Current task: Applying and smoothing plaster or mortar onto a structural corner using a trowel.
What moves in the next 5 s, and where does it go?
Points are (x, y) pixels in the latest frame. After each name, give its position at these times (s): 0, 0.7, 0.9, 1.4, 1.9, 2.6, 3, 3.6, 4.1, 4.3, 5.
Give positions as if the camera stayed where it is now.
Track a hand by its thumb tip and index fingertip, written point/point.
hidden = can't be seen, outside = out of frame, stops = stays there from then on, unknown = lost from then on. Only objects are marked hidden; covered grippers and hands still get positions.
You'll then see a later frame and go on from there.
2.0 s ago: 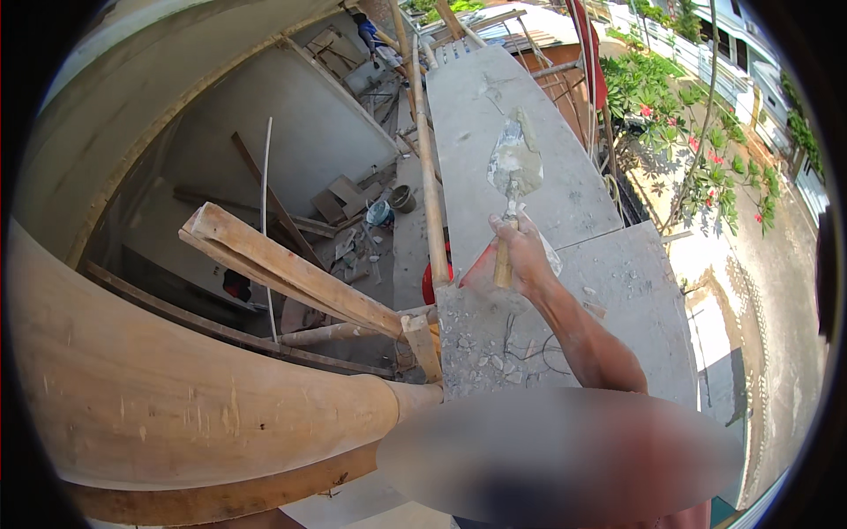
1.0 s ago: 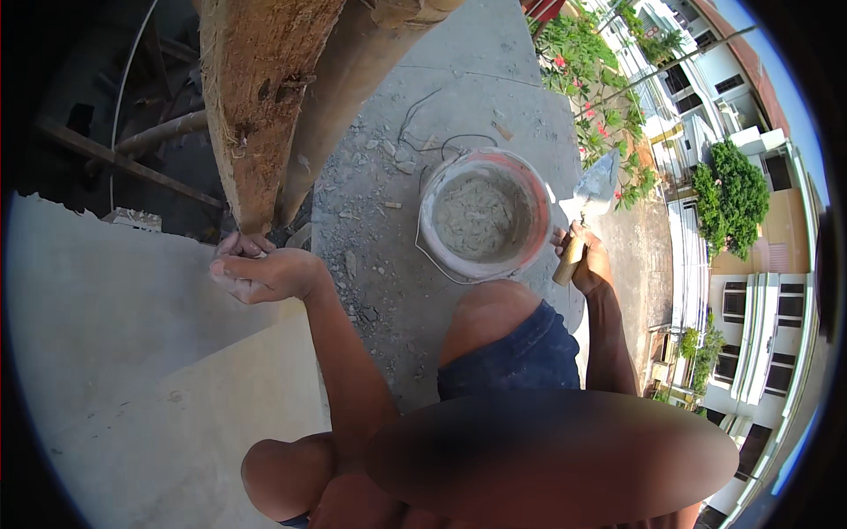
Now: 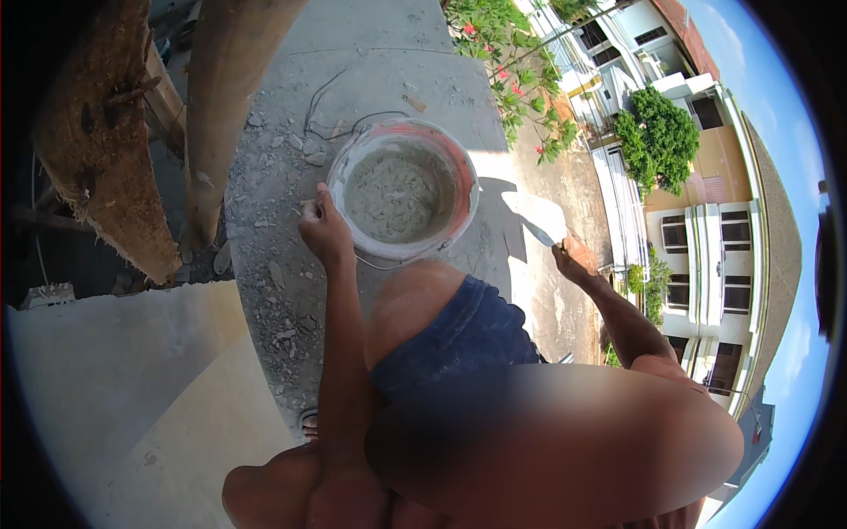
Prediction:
wooden-handled trowel: (552, 235) (560, 242) (551, 164) (503, 223) (428, 188) (433, 199) (421, 212) (413, 193) (419, 173) (429, 164) hidden
plastic mortar bucket: (402, 189) (397, 192) (412, 188) (412, 195) (402, 193) (408, 188) (407, 190) (379, 196) (383, 190) stops
left hand: (323, 183)/(338, 206) (318, 170)/(331, 197) (339, 156)/(343, 186) (360, 157)/(355, 188) (350, 158)/(349, 189) (345, 158)/(346, 188) (346, 159)/(347, 191) (307, 174)/(321, 187) (291, 188)/(299, 200) (278, 229)/(275, 235) (274, 330)/(258, 329)
right hand: (550, 242)/(554, 232) (571, 247)/(584, 262) (571, 199)/(584, 190) (525, 223)/(542, 219) (445, 211)/(452, 198) (448, 217)/(454, 215) (440, 236)/(450, 229) (450, 201)/(459, 221) (446, 186)/(459, 198) (454, 183)/(468, 196) (534, 188)/(557, 199)

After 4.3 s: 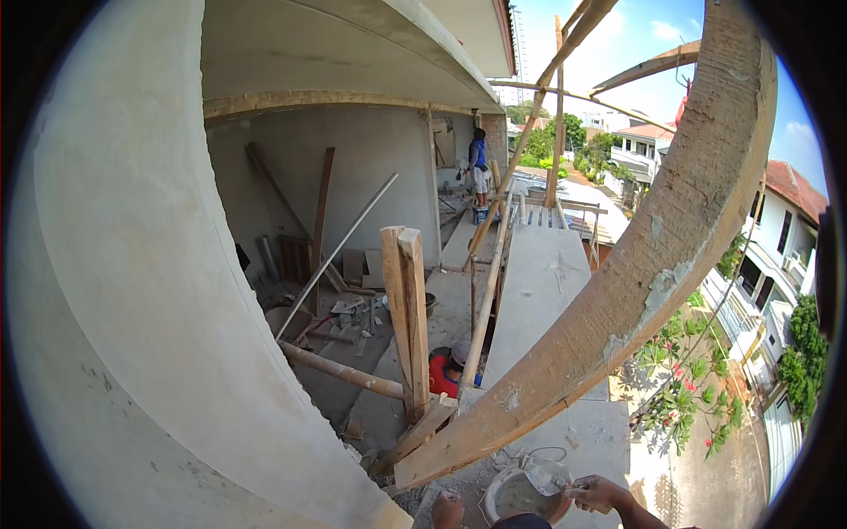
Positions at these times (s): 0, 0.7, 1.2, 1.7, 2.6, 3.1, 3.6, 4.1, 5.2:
wooden-handled trowel: (557, 484) hidden hidden (529, 470) (128, 449) hidden hidden hidden hidden
left hand: (457, 497)/(453, 499) outside outside unknown
right hand: (567, 495)/(575, 503) (607, 497)/(619, 502) outside outside outside unknown

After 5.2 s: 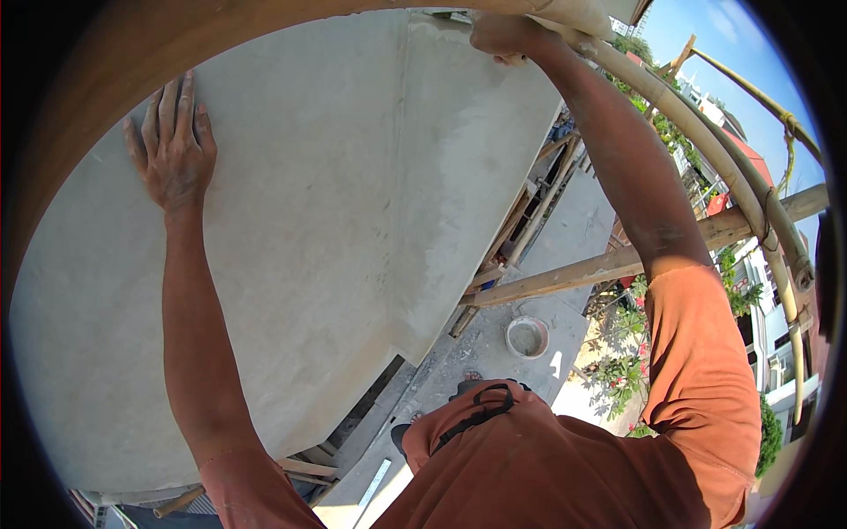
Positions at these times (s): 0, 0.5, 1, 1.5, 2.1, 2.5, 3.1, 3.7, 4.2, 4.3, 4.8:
wooden-handled trowel: (461, 17) (465, 23) (449, 16) (488, 32) (420, 59) (331, 45) (389, 3) (413, 10) (409, 11) (418, 10) (401, 17)
left hand: (194, 109)/(188, 78) (194, 111)/(183, 96) (196, 108)/(189, 81) (201, 111)/(187, 100) (196, 122)/(182, 113) (184, 123)/(168, 91) (177, 121)/(154, 88) (179, 122)/(155, 88) unknown
right hand: (485, 39)/(489, 49) (494, 41)/(486, 34) (467, 22)/(461, 18) (517, 41)/(511, 27) (431, 15)/(422, 22) outside (380, 6)/(368, 7) (399, 13)/(386, 18) (391, 4)/(378, 7) (402, 3)/(387, 6) (397, 13)/(394, 15)

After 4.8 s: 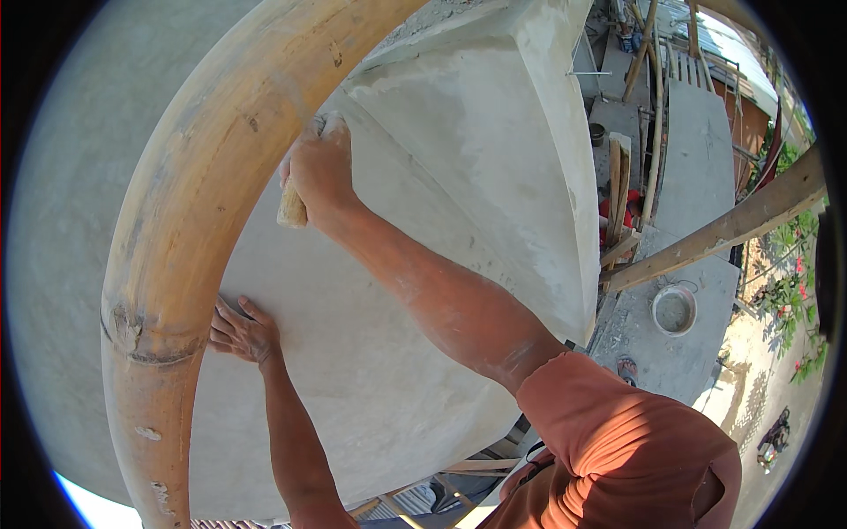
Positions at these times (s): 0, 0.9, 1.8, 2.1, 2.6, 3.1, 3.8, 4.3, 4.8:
wooden-handled trowel: (318, 122) (332, 101) (339, 96) (347, 91) (296, 195) (323, 114) (290, 184) (323, 122) (354, 88)
right hand: (309, 124)/(310, 126) (333, 116)/(329, 131) (317, 101)/(313, 111) (330, 96)/(328, 104) (313, 102)/(308, 116) (315, 106)/(302, 116) (304, 108)/(295, 123) (319, 109)/(308, 124) (355, 100)/(343, 118)

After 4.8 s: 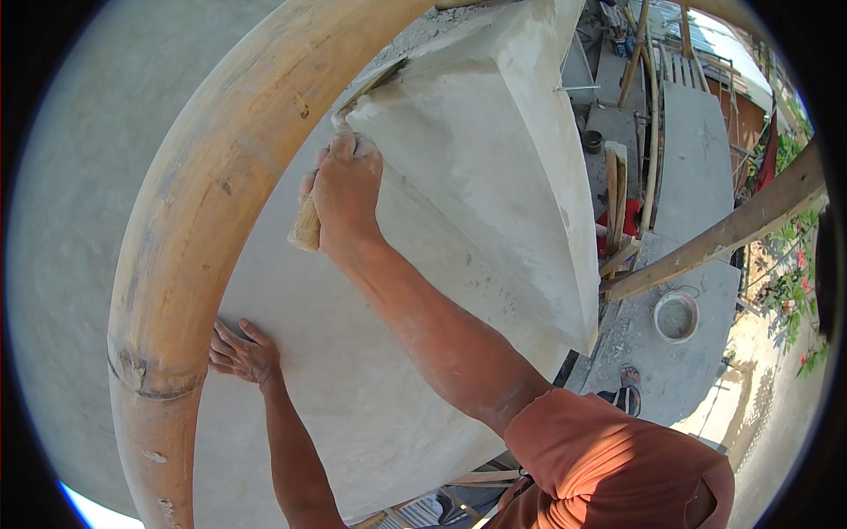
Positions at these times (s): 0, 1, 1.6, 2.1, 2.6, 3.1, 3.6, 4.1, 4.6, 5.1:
wooden-handled trowel: (340, 116) (320, 143) (320, 134) (336, 116) (368, 104) (350, 138) (391, 92) (369, 102) (329, 155) (314, 129)
right hand: (341, 129)/(330, 147) (303, 138)/(298, 151) (309, 140)/(301, 150) (338, 126)/(325, 144) (372, 125)/(358, 144) (340, 116)/(324, 134) (393, 114)/(374, 128) (369, 117)/(355, 135) (316, 140)/(306, 156) (311, 146)/(310, 153)

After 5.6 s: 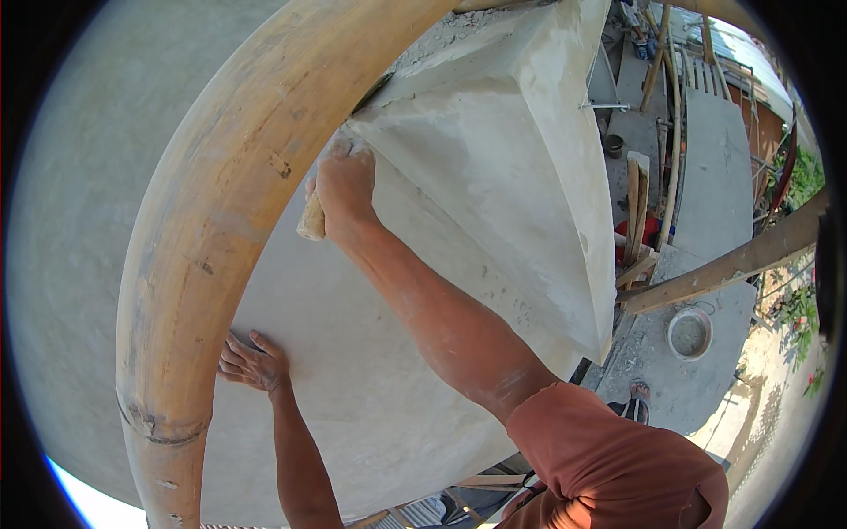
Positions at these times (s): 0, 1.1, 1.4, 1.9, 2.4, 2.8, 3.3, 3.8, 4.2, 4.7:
wooden-handled trowel: (344, 127) (426, 109) (440, 109) (392, 119) (418, 106) (464, 107) (415, 110) (448, 106) (394, 115) (492, 103)
right hand: (335, 142)/(328, 152) (430, 134)/(413, 157) (448, 134)/(427, 153) (406, 135)/(390, 160) (426, 123)/(412, 141) (477, 133)/(458, 152) (428, 123)/(415, 143) (457, 133)/(442, 153) (399, 125)/(389, 142) (489, 127)/(468, 152)

